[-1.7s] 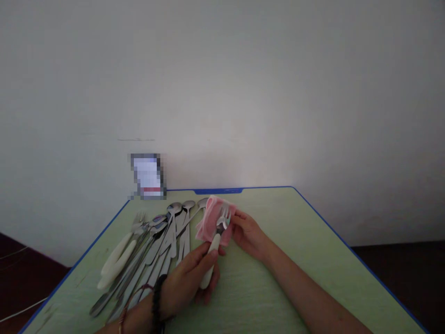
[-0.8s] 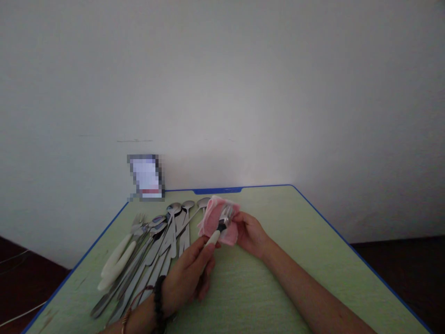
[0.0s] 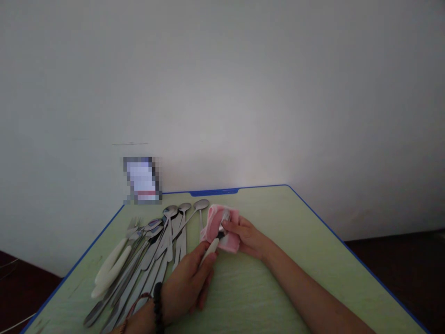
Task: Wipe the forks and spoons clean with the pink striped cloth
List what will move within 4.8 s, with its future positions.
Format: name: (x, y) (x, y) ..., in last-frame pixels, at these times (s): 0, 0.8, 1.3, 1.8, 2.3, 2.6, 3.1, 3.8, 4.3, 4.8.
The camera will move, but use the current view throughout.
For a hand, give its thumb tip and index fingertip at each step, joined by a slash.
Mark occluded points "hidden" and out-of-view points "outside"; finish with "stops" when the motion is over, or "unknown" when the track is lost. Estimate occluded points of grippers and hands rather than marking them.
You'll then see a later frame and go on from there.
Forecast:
pink striped cloth: (222, 228) (222, 217) (220, 221) (222, 226) (225, 231) (225, 225) (224, 231) (220, 219) (216, 221) (215, 224)
left hand: (218, 251)/(220, 255) (214, 247)/(218, 249) (214, 247)/(218, 251) (215, 249)/(218, 253) (217, 255)/(218, 261) (217, 253)/(219, 258) (219, 257)/(220, 266) (210, 246)/(214, 258) (215, 249)/(216, 254) (219, 254)/(219, 257)
right hand: (224, 222)/(219, 221) (240, 200)/(227, 207) (232, 210)/(222, 210) (227, 216)/(222, 219) (223, 220)/(220, 223) (227, 212)/(223, 218) (223, 220)/(219, 222) (230, 209)/(226, 209) (228, 214)/(218, 212) (220, 222)/(217, 219)

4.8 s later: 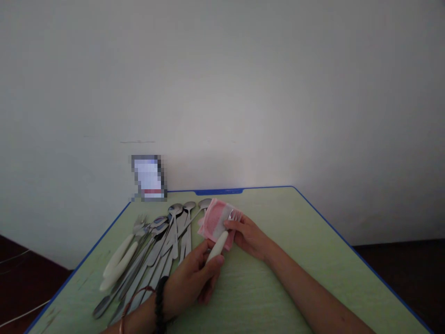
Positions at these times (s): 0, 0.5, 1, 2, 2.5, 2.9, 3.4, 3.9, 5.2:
pink striped cloth: (219, 224) (219, 222) (219, 225) (220, 225) (220, 227) (223, 233) (222, 218) (224, 231) (228, 226)
left hand: (224, 253)/(223, 256) (223, 255)/(223, 258) (224, 255)/(223, 259) (222, 257)/(223, 263) (223, 256)/(224, 264) (223, 257)/(225, 266) (219, 248)/(220, 256) (219, 252)/(221, 265) (225, 260)/(225, 276)
right hand: (224, 222)/(221, 219) (223, 223)/(221, 220) (223, 223)/(221, 221) (224, 218)/(220, 223) (223, 218)/(221, 225) (221, 218)/(225, 229) (241, 201)/(227, 205) (230, 214)/(221, 222) (228, 215)/(226, 219)

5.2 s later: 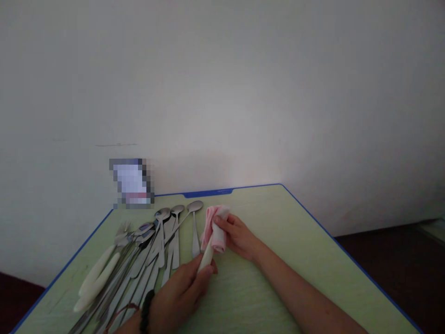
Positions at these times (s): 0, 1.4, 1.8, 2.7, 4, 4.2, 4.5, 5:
fork with white handle: (207, 256) (212, 251) (215, 247) (213, 245) (213, 249) stops
left hand: (214, 264)/(214, 280) (215, 266)/(217, 284) (215, 266)/(218, 282) (212, 262)/(213, 282) (214, 266)/(215, 284) (217, 267)/(218, 279) (210, 262)/(213, 247) (211, 264)/(216, 240)
right hand: (216, 217)/(215, 221) (218, 213)/(216, 218) (220, 220)/(217, 216) (217, 215)/(216, 216) (220, 222)/(218, 214) (223, 225)/(219, 214) (219, 218)/(218, 213) (221, 208)/(216, 215)

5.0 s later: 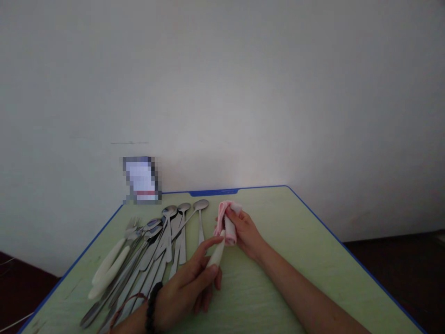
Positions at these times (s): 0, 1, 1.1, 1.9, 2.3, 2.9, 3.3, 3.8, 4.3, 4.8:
fork with white handle: (219, 248) (214, 243) (215, 242) (215, 244) (214, 244) (214, 245) (214, 242) (215, 245) (213, 241) (219, 244)
pink striped cloth: (227, 223) (214, 228) (216, 227) (217, 225) (216, 225) (219, 227) (218, 219) (220, 227) (221, 218) (226, 222)
left hand: (217, 261)/(221, 238) (215, 259)/(222, 257) (216, 260)/(223, 259) (217, 259)/(221, 265) (216, 258)/(220, 263) (216, 261)/(221, 264) (214, 255)/(219, 254) (218, 264)/(222, 263) (214, 256)/(219, 248) (222, 283)/(231, 245)
right hand: (227, 207)/(222, 213) (223, 222)/(217, 216) (222, 221)/(217, 217) (221, 220)/(219, 214) (220, 218)/(218, 213) (226, 228)/(220, 217) (230, 207)/(224, 208) (219, 220)/(217, 218) (235, 201)/(224, 206) (238, 198)/(219, 206)

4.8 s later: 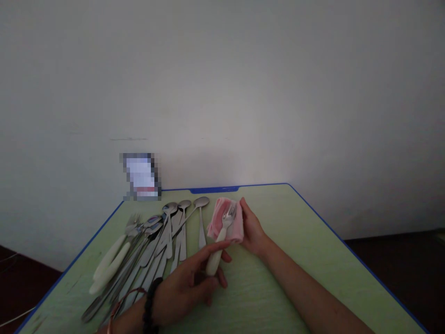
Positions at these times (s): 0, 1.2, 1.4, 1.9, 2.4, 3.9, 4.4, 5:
pink striped cloth: (226, 220) (220, 218) (220, 217) (224, 219) (223, 211) (223, 220) (224, 217) (221, 213)
left hand: (222, 280)/(231, 242) (224, 273)/(231, 249) (226, 277)/(233, 253) (224, 273)/(231, 253) (221, 265)/(224, 250) (225, 278)/(229, 265) (222, 268)/(226, 257) (219, 267)/(224, 245)
right hand: (238, 196)/(219, 203) (224, 213)/(226, 207) (221, 216)/(223, 204) (231, 200)/(223, 209) (234, 199)/(222, 200) (220, 214)/(221, 206) (227, 207)/(223, 206) (229, 212)/(223, 207)

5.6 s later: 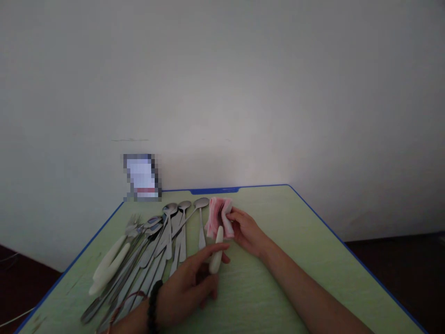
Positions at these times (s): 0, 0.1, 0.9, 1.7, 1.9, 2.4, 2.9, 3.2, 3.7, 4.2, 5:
left hand: (220, 277)/(227, 245) (220, 274)/(225, 240) (217, 251)/(220, 250) (214, 251)/(211, 281) (218, 256)/(217, 280) (218, 254)/(222, 260) (216, 253)/(221, 264) (217, 254)/(220, 265) (218, 255)/(220, 268) (216, 258)/(223, 262) (211, 249)/(219, 238)
right hand: (226, 216)/(223, 211) (227, 215)/(223, 210) (223, 214)/(222, 208) (228, 212)/(225, 206) (223, 216)/(221, 210) (225, 221)/(221, 214) (225, 212)/(222, 211) (225, 209)/(222, 212) (220, 212)/(215, 221) (223, 206)/(221, 216) (223, 210)/(212, 215)

